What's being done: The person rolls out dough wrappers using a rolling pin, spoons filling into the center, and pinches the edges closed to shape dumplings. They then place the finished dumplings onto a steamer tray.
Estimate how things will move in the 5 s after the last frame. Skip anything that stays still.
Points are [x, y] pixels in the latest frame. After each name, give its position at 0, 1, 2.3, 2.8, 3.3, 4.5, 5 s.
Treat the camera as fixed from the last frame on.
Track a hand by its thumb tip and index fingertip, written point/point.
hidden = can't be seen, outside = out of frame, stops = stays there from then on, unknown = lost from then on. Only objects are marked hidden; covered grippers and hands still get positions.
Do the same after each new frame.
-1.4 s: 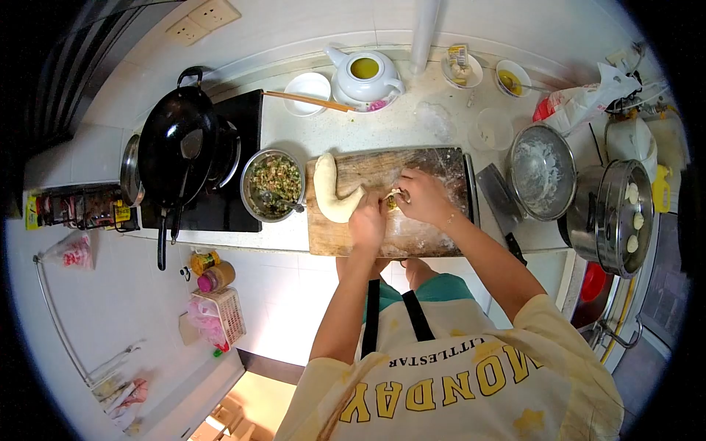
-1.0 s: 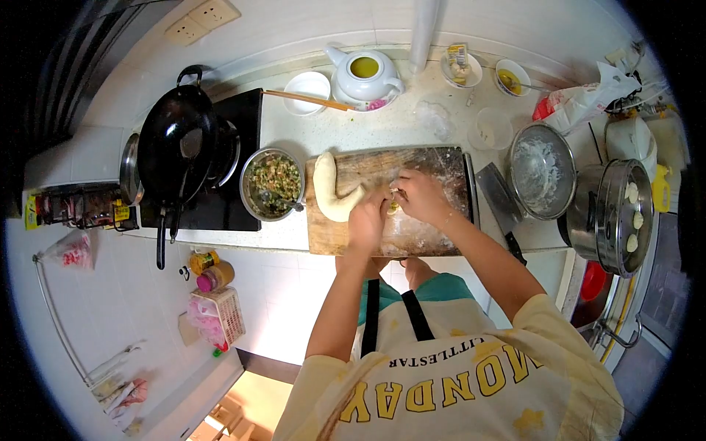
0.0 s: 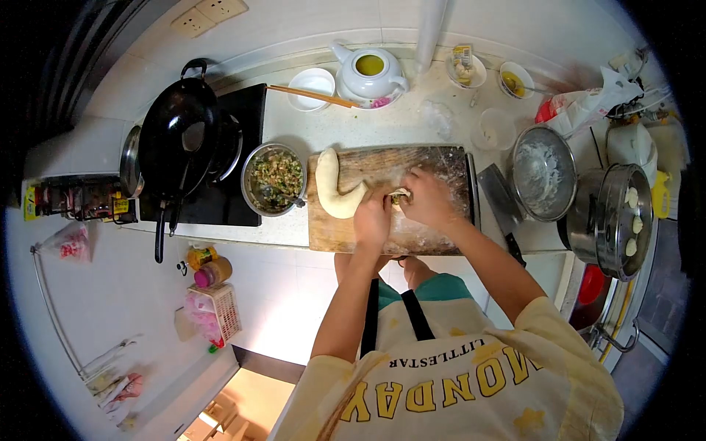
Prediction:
left hand: [389, 197]/[385, 192] [395, 195]/[389, 193] [394, 204]/[389, 198] [394, 203]/[393, 199] [390, 201]/[386, 198] [393, 211]/[391, 206] [389, 205]/[383, 202]
right hand: [404, 196]/[408, 185] [407, 200]/[404, 192] [409, 200]/[412, 194] [408, 201]/[408, 195] [404, 202]/[406, 195] [404, 204]/[400, 198] [402, 207]/[400, 200]

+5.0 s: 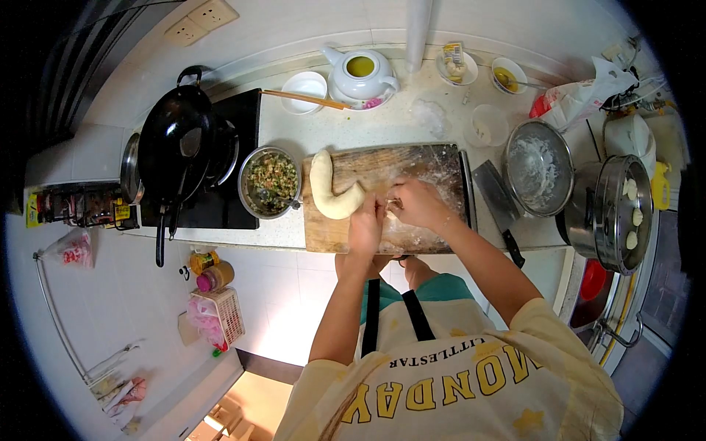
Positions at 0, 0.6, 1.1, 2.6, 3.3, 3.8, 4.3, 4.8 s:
pleated filled dumpling: [390, 208] [394, 208] [421, 252] [348, 382] [349, 367] [325, 391] [350, 392] [332, 426]
left hand: [382, 205]/[376, 201] [400, 216]/[393, 193] [424, 278]/[429, 244] [343, 403]/[332, 409] [327, 405]/[344, 406] [299, 415]/[304, 414] [331, 392]/[301, 397] [307, 415]/[285, 432]
right hand: [395, 206]/[393, 199] [417, 195]/[415, 191] [425, 216]/[399, 222] [407, 326]/[321, 327] [328, 339]/[313, 269] [280, 377]/[277, 311] [411, 374]/[318, 365] [442, 415]/[282, 383]

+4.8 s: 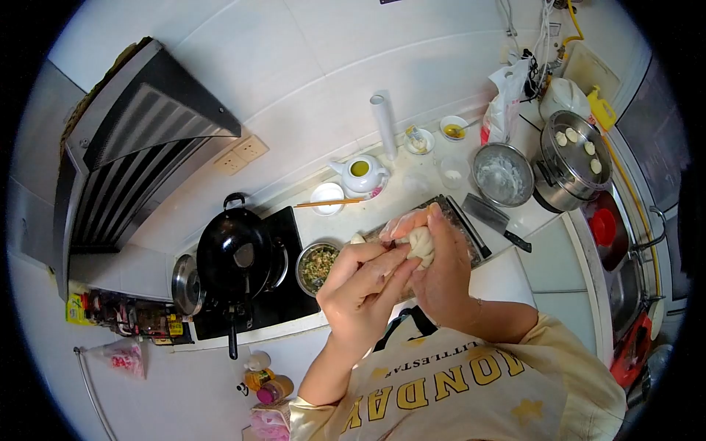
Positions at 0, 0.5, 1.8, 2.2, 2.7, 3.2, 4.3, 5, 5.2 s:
pleated filled dumpling: [419, 246] [411, 248] [600, 220] [598, 165] [590, 175] stops
long dough log: [357, 240] [357, 240] [357, 240] [357, 240] [357, 240] [357, 240] [357, 240] [366, 260] [365, 260]
black-handled cleaver: [489, 216] [489, 216] [489, 216] [489, 216] [489, 216] [489, 216] [490, 217] [481, 211] [426, 234]
left hand: [410, 265]/[403, 247] [401, 262]/[388, 230] [604, 225]/[613, 205] [603, 172]/[602, 158] [593, 181]/[595, 169] [596, 177]/[596, 169] [423, 279]/[407, 270] [391, 272]/[381, 252] [393, 271]/[384, 251]
right hand: [442, 206]/[394, 234] [400, 234]/[389, 233] [601, 198]/[592, 202] [627, 180]/[616, 183] [632, 183]/[624, 183] [632, 187]/[623, 187] [511, 245]/[513, 234] [486, 241]/[492, 249] [442, 262]/[450, 267]

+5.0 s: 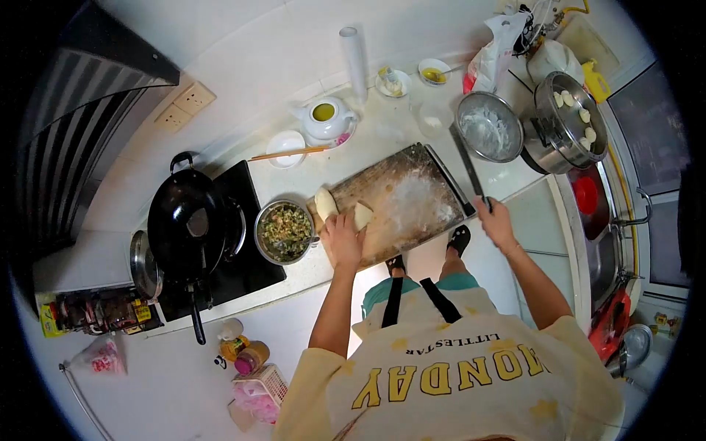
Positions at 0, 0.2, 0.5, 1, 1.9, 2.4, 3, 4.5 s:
long dough log: [334, 218] [333, 218] [333, 215] [323, 206] [380, 239] [384, 241] [387, 233] [378, 210]
black-handled cleaver: [469, 165] [406, 189] [394, 190] [424, 182] [419, 174] stops
left hand: [364, 232]/[351, 209] [366, 230]/[354, 208] [360, 219]/[348, 207] [326, 187]/[321, 182] [373, 250]/[365, 230] [372, 261]/[359, 244] [366, 261]/[352, 243] [355, 209]/[339, 192]
right hand: [476, 200]/[480, 209] [425, 223]/[433, 228] [413, 225]/[418, 231] [440, 212]/[454, 207] [388, 240]/[386, 216] [403, 239]/[401, 215] [417, 233]/[414, 211] [396, 190]/[391, 171]

